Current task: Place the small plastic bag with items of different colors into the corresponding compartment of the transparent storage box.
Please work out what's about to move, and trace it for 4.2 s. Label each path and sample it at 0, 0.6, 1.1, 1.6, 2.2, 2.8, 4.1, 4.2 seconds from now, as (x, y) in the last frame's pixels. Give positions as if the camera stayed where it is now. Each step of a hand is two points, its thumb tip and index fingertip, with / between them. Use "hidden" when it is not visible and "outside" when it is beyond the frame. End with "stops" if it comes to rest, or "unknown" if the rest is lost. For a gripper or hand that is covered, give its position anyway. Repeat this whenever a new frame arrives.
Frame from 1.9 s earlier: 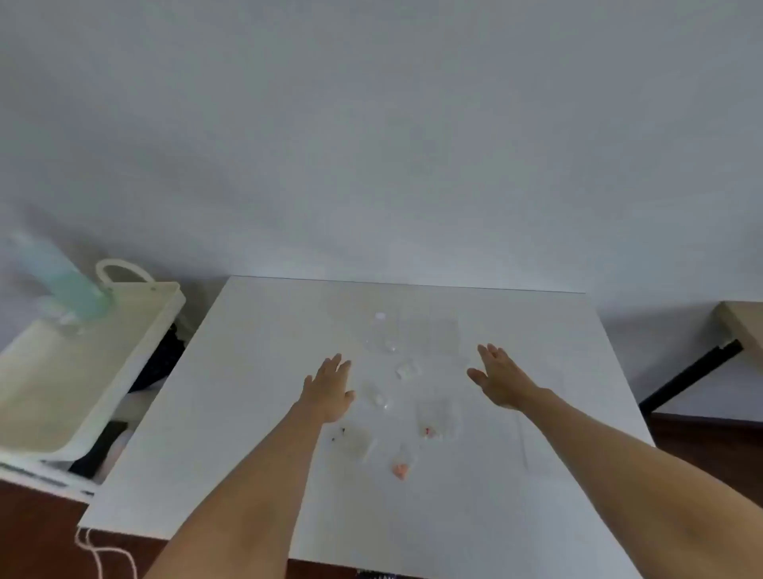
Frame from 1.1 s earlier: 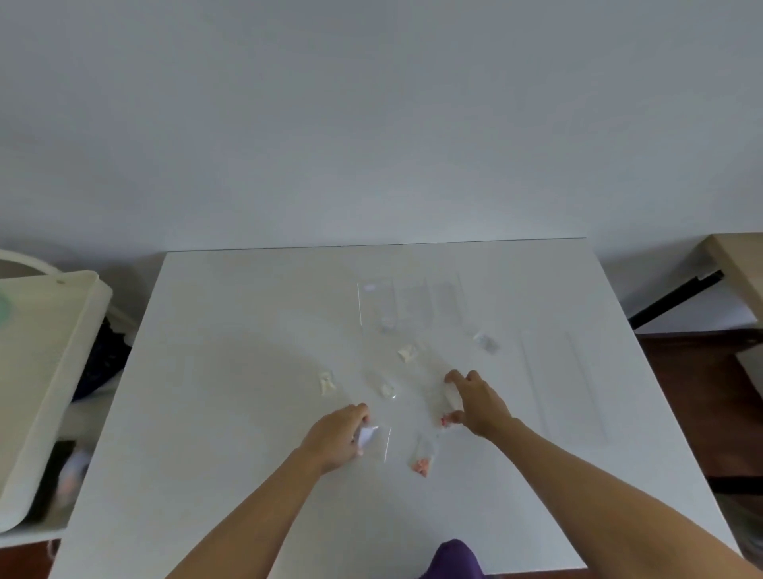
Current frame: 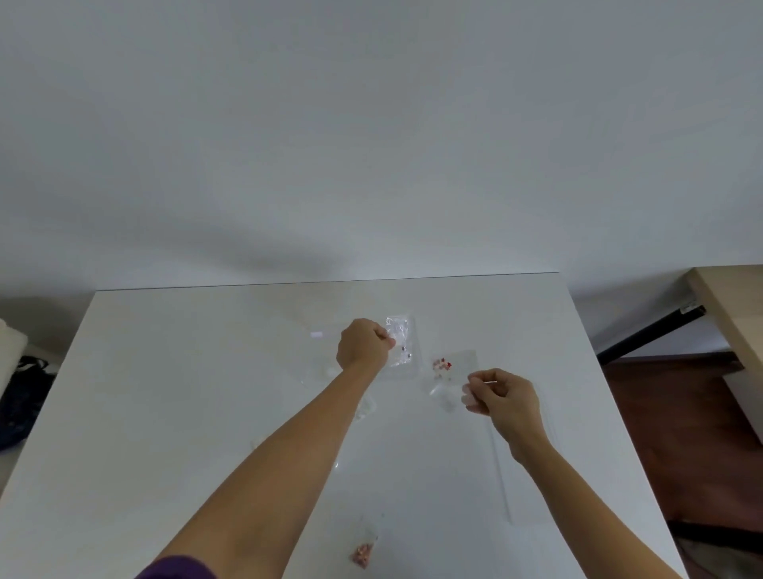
clear bag with a few dark beads: (399, 340) (400, 363) (400, 363) (400, 363) (400, 363) (400, 363) hidden hidden
clear bag with red and white beads: (454, 365) (442, 346) (395, 339) (397, 346) stops
small bag of white pieces: (365, 408) (365, 408) (365, 408) (365, 408) (363, 402) (360, 411) (360, 369) (360, 369)
small bag of grey beads: (445, 396) (445, 396) hidden hidden (446, 396) (443, 396) (411, 375) (406, 370)
left hand: (392, 341)/(389, 337) (393, 341)/(381, 333) (330, 361)/(306, 336) (330, 361)/(311, 334) (362, 416)/(356, 395) (349, 406)/(358, 406) (349, 360)/(347, 335) (332, 360)/(328, 338)
right hand: (474, 381)/(469, 383) (458, 358)/(458, 365) (412, 341)/(413, 346) (405, 351)/(416, 340) (445, 403)/(457, 387) (450, 406)/(450, 415) (419, 379)/(420, 385) (416, 374)/(416, 379)

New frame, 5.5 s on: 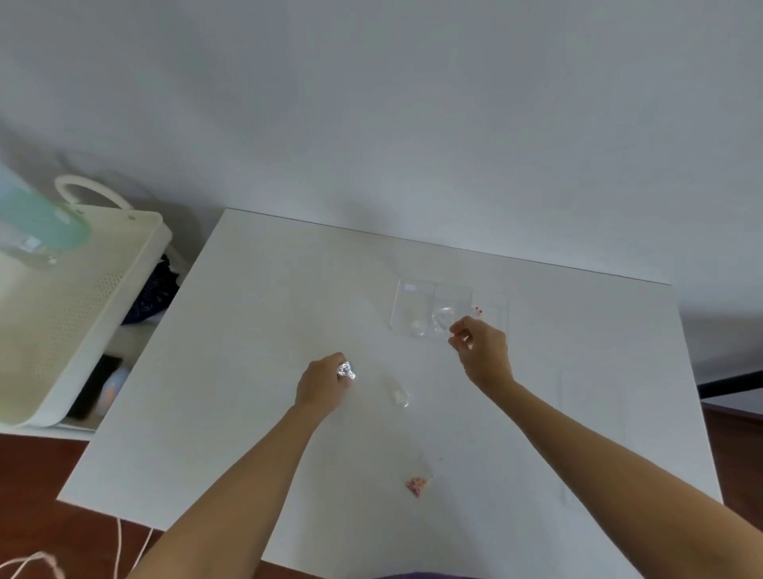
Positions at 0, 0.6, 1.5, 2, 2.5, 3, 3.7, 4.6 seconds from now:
small bag of cream pieces: (346, 371) (416, 299) (438, 311) stops
small bag of orange beads: (417, 485) (415, 469) (425, 450) (458, 340) (442, 312) (447, 322) stops
small bag of pearl beads: (401, 395) (401, 395) (401, 395) (395, 385) (393, 383) (394, 308) (411, 308) hidden
left hand: (342, 377)/(345, 375) (406, 300)/(411, 300) (433, 309)/(432, 296) (403, 398)/(402, 370) (399, 394)/(397, 380) (401, 315)/(399, 301) (408, 304)/(419, 293) (464, 317)/(481, 309)
right hand: (455, 339)/(453, 334) (410, 465)/(424, 439) (438, 439)/(432, 449) (470, 335)/(467, 339) (454, 303)/(450, 303) (464, 315)/(493, 285) (469, 313)/(496, 288) (530, 357)/(562, 336)

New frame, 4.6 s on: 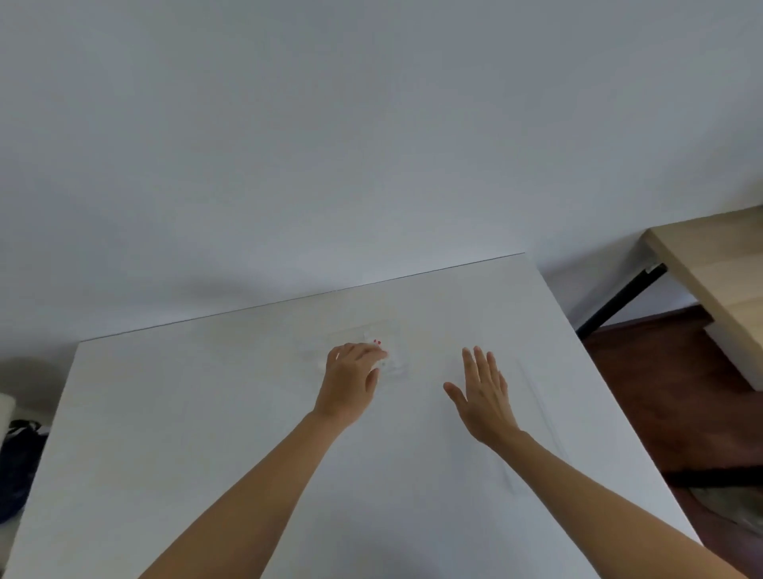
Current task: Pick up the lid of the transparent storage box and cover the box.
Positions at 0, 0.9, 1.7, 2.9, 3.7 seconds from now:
transparent box lid: (525, 424) (536, 428) (421, 366) (349, 358) (355, 358)
left hand: (373, 369)/(385, 355) (507, 427)/(518, 409) (368, 362)/(361, 346) (291, 378)/(288, 381) (301, 371)/(297, 372)
right hand: (448, 382)/(469, 349) (536, 471)/(573, 425) (479, 381)/(476, 373) (403, 343)/(417, 364) (411, 348)/(422, 364)

